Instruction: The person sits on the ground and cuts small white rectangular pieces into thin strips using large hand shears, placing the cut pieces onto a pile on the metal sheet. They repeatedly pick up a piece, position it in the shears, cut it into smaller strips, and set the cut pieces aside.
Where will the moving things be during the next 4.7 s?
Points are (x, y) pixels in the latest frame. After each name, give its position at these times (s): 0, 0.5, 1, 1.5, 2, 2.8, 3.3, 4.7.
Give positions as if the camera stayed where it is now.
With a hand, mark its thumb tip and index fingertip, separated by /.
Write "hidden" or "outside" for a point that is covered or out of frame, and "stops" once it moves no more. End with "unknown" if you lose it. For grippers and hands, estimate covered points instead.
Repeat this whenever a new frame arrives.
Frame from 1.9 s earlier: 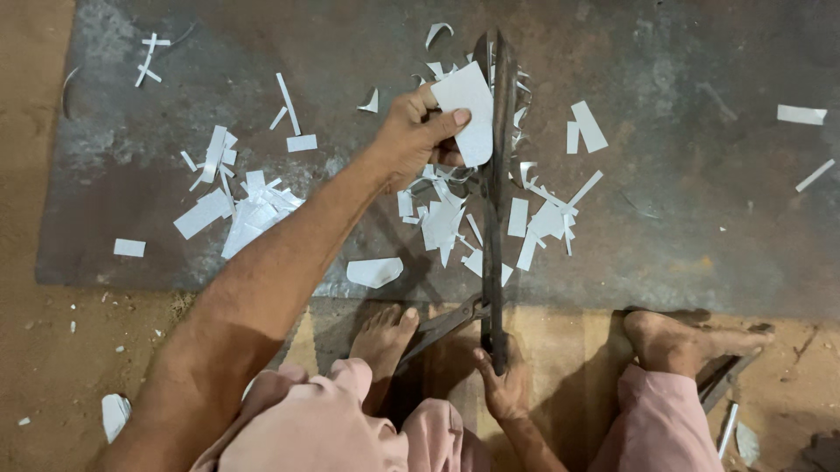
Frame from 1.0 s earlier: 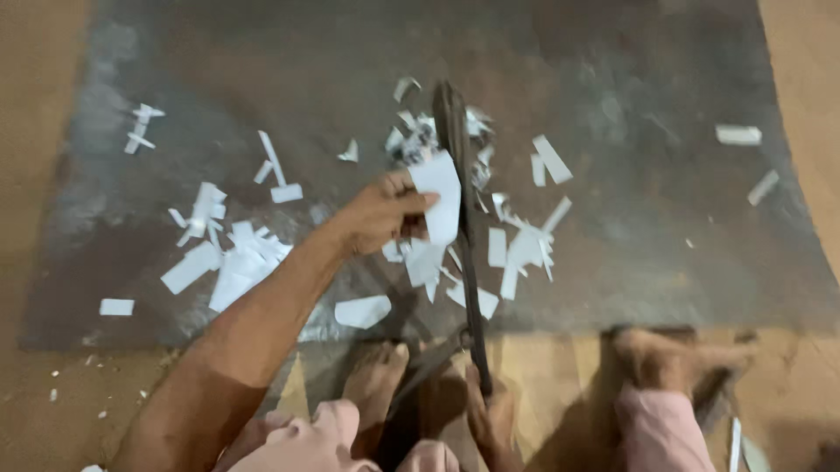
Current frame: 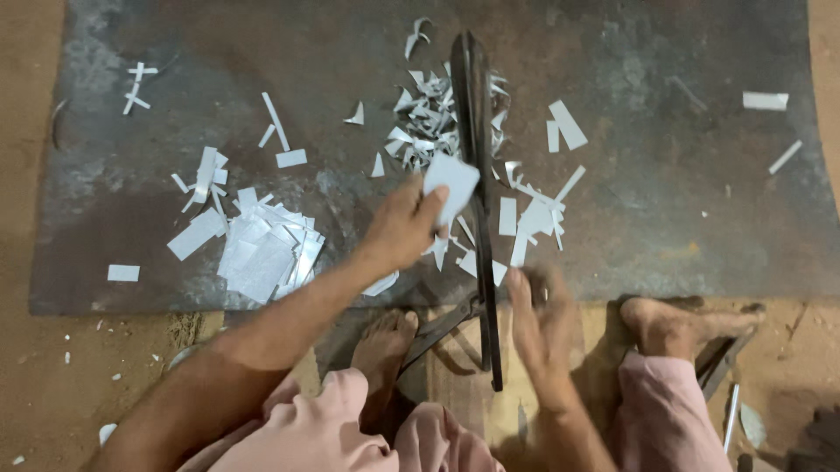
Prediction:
large iron hand shears: (482, 216) (489, 207) (489, 206) (493, 199) (492, 195) (485, 208) (488, 200) (479, 198)
small white sheet-metal piece: (450, 187) (459, 120) (463, 131) (468, 126) (471, 120) (464, 163) (458, 149) (444, 145)
left hand: (443, 192)/(440, 199) (454, 119)/(452, 128) (462, 133)/(459, 136) (467, 128)/(463, 140) (472, 124)/(469, 136) (466, 163)/(468, 169) (460, 153)/(445, 168) (449, 152)/(452, 130)
right hand: (515, 280)/(517, 272) (496, 376)/(507, 404) (497, 380)/(510, 410) (499, 365)/(499, 371) (485, 343)/(494, 330) (493, 376)/(498, 367) (487, 362)/(500, 334) (491, 364)/(498, 392)

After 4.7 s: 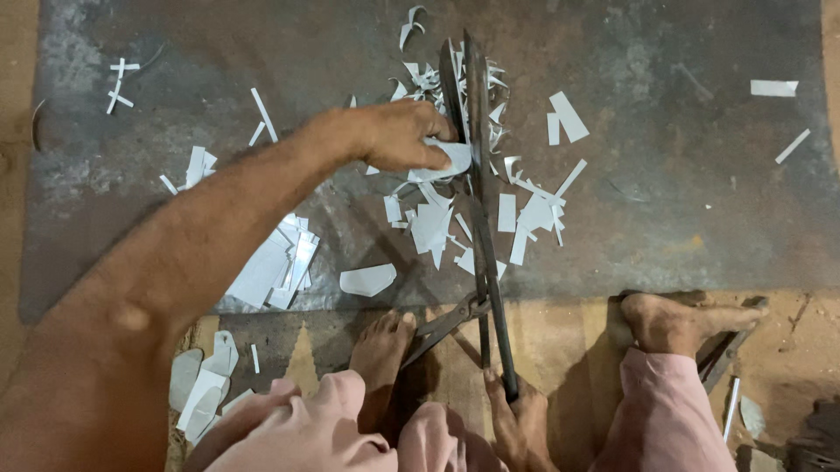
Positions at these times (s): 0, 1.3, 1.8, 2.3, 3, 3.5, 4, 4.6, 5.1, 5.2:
large iron hand shears: (479, 210) (468, 209) (477, 218) (480, 228) stops
small white sheet-metal piece: (442, 160) (359, 298) stops
small white sheet-metal piece: hidden (261, 269) (282, 279) (457, 310) (456, 344) (457, 336) (489, 291) (463, 274) stops
left hand: (447, 166)/(450, 141) (266, 278)/(236, 256) (277, 283)/(261, 263) (448, 293)/(463, 270) (472, 328)/(474, 310) (470, 318)/(469, 286) (467, 291)/(466, 278) (465, 282)/(459, 272) stops
right hand: (491, 375)/(499, 402) (471, 344)/(478, 375) (476, 348)/(487, 377) (465, 319)/(468, 307) (438, 382)/(487, 297) (446, 372)/(509, 308) (505, 317)/(505, 300) (488, 310)/(501, 261) (487, 307)/(504, 260) (477, 311)/(510, 257)

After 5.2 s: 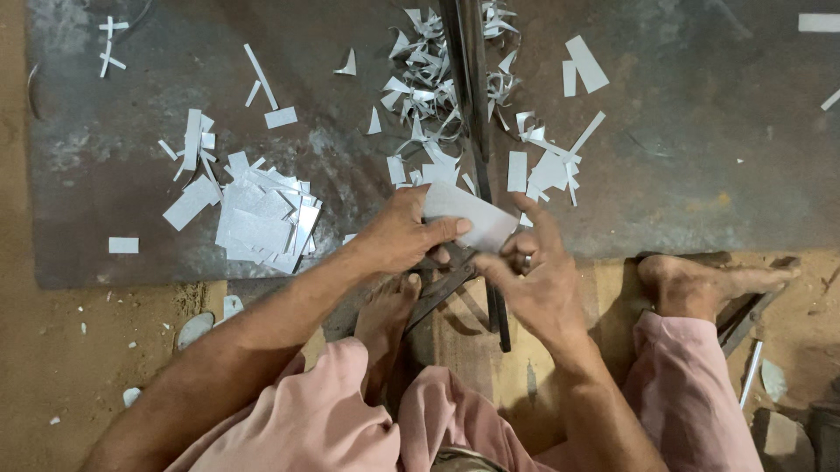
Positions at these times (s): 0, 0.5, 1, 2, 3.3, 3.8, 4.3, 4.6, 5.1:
large iron hand shears: (480, 168) (480, 168) (480, 168) (485, 150) (483, 143) (483, 137) (483, 127) (484, 132) (482, 139)
small white sheet-metal piece: (470, 218) (478, 229) (470, 220) (399, 60) (428, 82) (429, 76) (428, 64) (425, 54) (421, 60)
left hand: (467, 226)/(459, 219) (470, 263)/(482, 194) (458, 219)/(459, 214) (392, 71)/(391, 71) (425, 95)/(427, 92) (425, 89)/(426, 86) (422, 75)/(427, 76) (419, 57)/(421, 59) (418, 65)/(424, 66)
right hand: (480, 260)/(515, 205) (508, 249)/(496, 241) (500, 237)/(513, 211) (491, 330)/(503, 353) (496, 292)/(507, 324) (495, 286)/(500, 318) (490, 271)/(495, 296) (490, 270)/(492, 300) (489, 284)/(488, 306)

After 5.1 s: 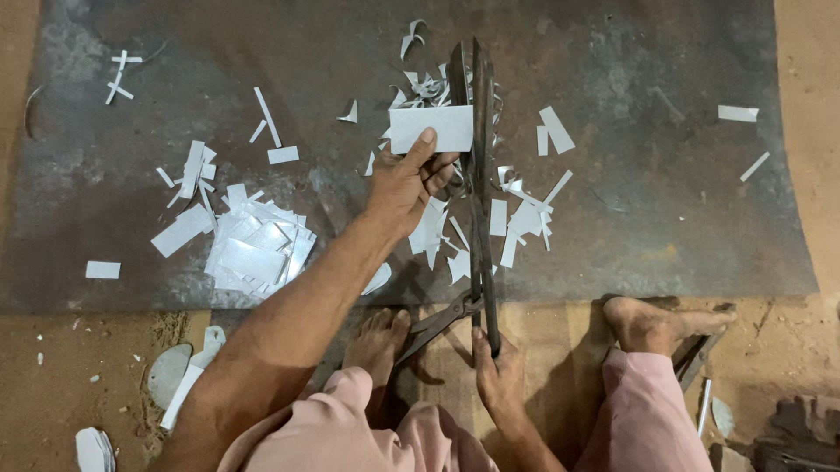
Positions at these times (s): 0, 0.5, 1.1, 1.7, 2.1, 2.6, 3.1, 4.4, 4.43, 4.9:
small white sheet-metal piece: (432, 130) (435, 149) (443, 115) (442, 130) (449, 118) (461, 111) (454, 138) (492, 263) (489, 256) (446, 97)
left hand: (430, 134)/(433, 134) (434, 155)/(440, 154) (446, 115)/(444, 117) (442, 130)/(446, 132) (452, 122)/(454, 124) (462, 110)/(465, 111) (457, 137)/(459, 142) (484, 268)/(484, 277) (480, 254)/(479, 264) (442, 95)/(446, 99)
right hand: (479, 331)/(477, 352) (490, 372)/(494, 406) (485, 356)/(489, 383) (491, 379)/(494, 407) (491, 368)/(495, 398) (488, 349)/(490, 379) (485, 365)/(490, 388) (506, 266)/(505, 257) (509, 269)/(507, 262) (485, 354)/(492, 372)

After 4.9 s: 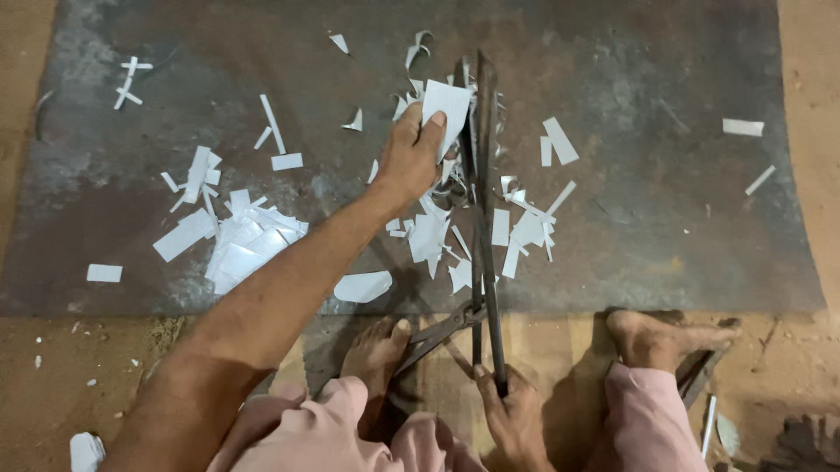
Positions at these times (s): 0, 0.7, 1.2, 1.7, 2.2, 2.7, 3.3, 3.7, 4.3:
small white sheet-metal piece: (446, 115) (459, 146) (463, 145) (461, 141) (458, 178) (459, 170) (455, 154) (454, 177) (448, 165)
left hand: (442, 114)/(446, 117) (458, 150)/(453, 158) (463, 146)/(464, 149) (461, 145)/(460, 156) (461, 182)/(463, 188) (463, 174)/(457, 186) (457, 159)/(449, 145) (465, 186)/(460, 166) (451, 172)/(453, 146)
right hand: (482, 373)/(490, 392) (486, 388)/(496, 423) (478, 365)/(495, 343) (471, 344)/(494, 325) (481, 401)/(486, 392) (477, 380)/(489, 353) (476, 365)/(482, 341) (498, 393)/(500, 405) (488, 364)/(483, 384)

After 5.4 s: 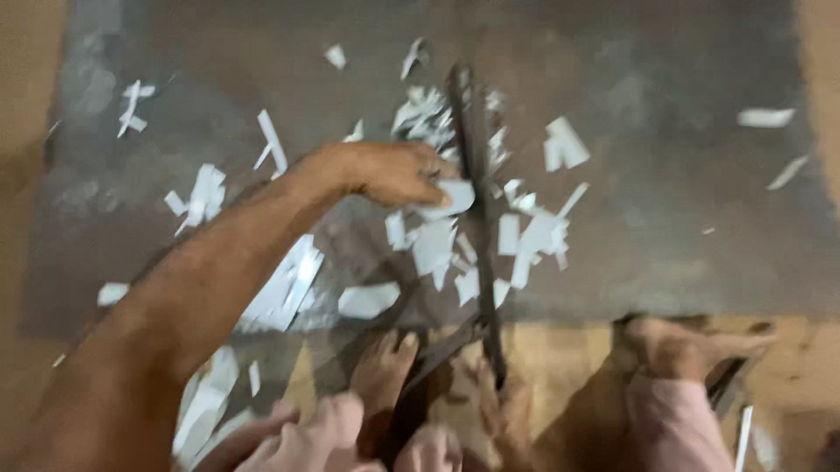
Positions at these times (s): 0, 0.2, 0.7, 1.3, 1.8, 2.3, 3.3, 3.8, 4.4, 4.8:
large iron hand shears: (480, 233) (483, 233) (479, 229) (473, 223) (474, 224) (467, 230) (467, 230) (469, 235) (474, 208) (473, 209)
small white sheet-metal piece: (446, 198) (396, 255) (363, 302) stops
small white sheet-metal piece: hidden hidden hidden (253, 283) (257, 276) (430, 280) (429, 296) (404, 231) (419, 138) (419, 146)
left hand: (449, 205)/(458, 174) (380, 257)/(392, 246) (339, 292)/(338, 270) (257, 291)/(204, 267) (238, 268)/(229, 263) (408, 264)/(406, 249) (413, 297)/(403, 282) (404, 234)/(413, 239) (421, 144)/(434, 139) (421, 153)/(428, 143)
right hand: (486, 359)/(481, 360) (482, 364)/(477, 375) (473, 361)/(475, 387) (471, 357)/(471, 384) (469, 356)/(479, 366) (433, 315)/(462, 272) (442, 323)/(460, 284) (475, 321)/(494, 315) (482, 381)/(490, 415) (481, 379)/(490, 416)

